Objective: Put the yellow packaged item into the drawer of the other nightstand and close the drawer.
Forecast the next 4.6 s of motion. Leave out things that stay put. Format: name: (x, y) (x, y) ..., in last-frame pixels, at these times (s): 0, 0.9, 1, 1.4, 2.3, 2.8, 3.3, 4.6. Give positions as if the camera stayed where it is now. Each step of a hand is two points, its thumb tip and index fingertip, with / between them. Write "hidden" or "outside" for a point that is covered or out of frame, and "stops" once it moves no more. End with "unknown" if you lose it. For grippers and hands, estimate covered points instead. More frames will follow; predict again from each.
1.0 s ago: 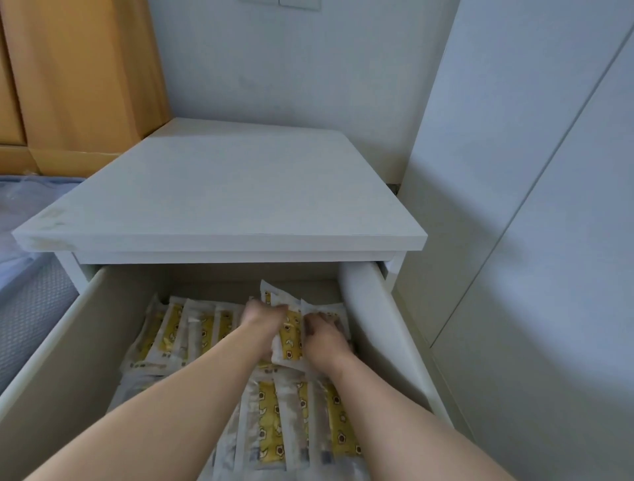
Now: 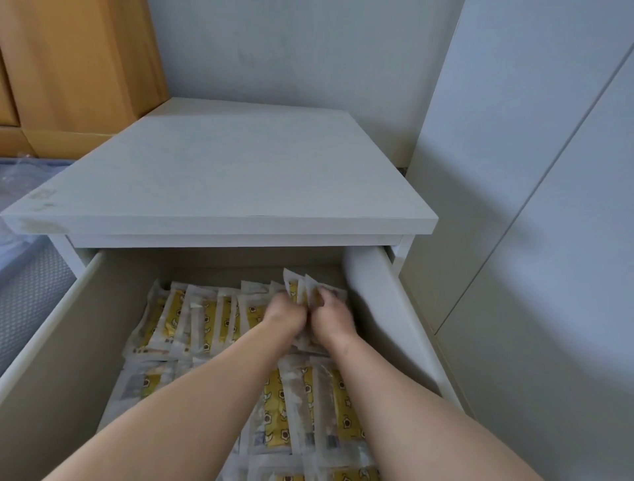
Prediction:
yellow item in white packet: (295, 300) (285, 311) (286, 309) (274, 307) (274, 307) (274, 307) (274, 307) hidden
white nightstand drawer: (238, 377) (238, 377) (238, 377) (238, 377) (238, 377) (238, 377) (212, 436) (238, 300)
left hand: (300, 301)/(301, 305) (287, 304)/(285, 278) (291, 303)/(285, 276) (284, 301)/(272, 282) (264, 312)/(263, 285) (224, 349)/(233, 315) outside (134, 375)/(182, 300)
right hand: (313, 302)/(315, 285) (297, 340)/(307, 298) (282, 350)/(294, 297) (278, 345)/(293, 294) (280, 319)/(294, 296) (276, 355)/(293, 325) outside (331, 324)/(311, 296)

